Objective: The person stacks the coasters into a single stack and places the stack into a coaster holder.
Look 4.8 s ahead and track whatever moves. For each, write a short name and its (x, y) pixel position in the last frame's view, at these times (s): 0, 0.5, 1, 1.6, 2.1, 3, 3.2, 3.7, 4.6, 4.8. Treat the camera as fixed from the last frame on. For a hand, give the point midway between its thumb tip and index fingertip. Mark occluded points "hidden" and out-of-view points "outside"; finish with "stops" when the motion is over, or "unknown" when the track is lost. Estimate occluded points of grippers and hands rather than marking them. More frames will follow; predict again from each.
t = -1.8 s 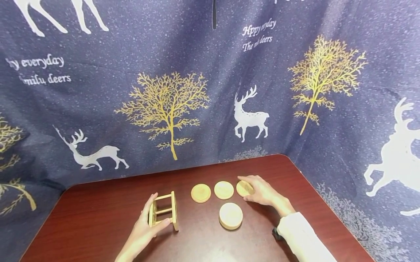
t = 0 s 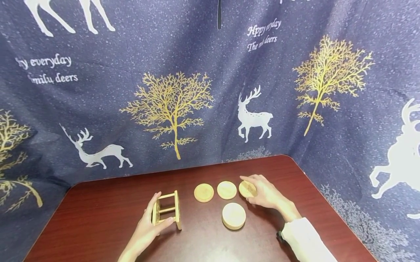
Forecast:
round wooden coaster: (248, 189) (247, 189) (246, 191) (245, 192) (243, 196) (240, 200) (239, 201) (237, 204) (235, 208) (234, 209)
right hand: (244, 188) (243, 189) (241, 190) (238, 191) (235, 195) (234, 199) (234, 201) (232, 204) (229, 208) (228, 210)

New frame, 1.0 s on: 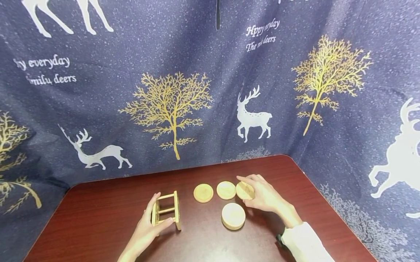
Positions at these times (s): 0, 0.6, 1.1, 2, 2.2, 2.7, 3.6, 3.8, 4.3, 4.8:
round wooden coaster: (245, 191) (244, 192) (242, 196) (240, 201) (239, 201) (237, 204) (234, 209) (234, 210) stops
right hand: (240, 190) (238, 191) (235, 195) (233, 199) (233, 201) (232, 204) (228, 209) (227, 210) (226, 213) (226, 214)

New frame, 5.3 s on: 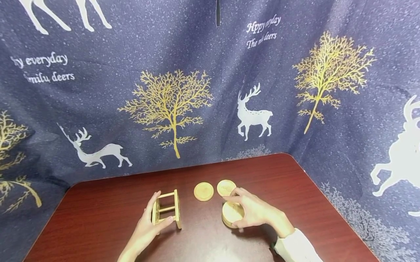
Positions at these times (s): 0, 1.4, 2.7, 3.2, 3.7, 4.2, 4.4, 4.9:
right hand: (226, 213) (229, 183) (228, 183) (228, 184) (227, 186) (225, 187) stops

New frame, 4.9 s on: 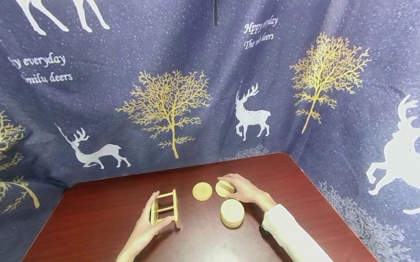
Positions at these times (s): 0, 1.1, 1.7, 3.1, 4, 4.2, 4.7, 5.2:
round wooden coaster: (225, 188) (227, 188) (230, 188) (235, 187) (237, 190) (238, 192) (237, 196) (237, 199)
right hand: (222, 188) (222, 188) (226, 188) (231, 187) (234, 189) (234, 191) (234, 195) (232, 199)

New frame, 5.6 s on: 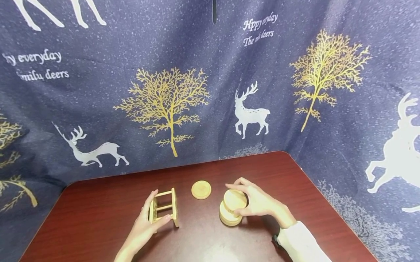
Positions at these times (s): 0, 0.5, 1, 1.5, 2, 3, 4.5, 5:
round wooden coaster: (235, 200) (234, 203) (233, 206) (232, 207) stops
right hand: (229, 200) (227, 204) (226, 206) (227, 208) (227, 208) (225, 209) (200, 201) (194, 192)

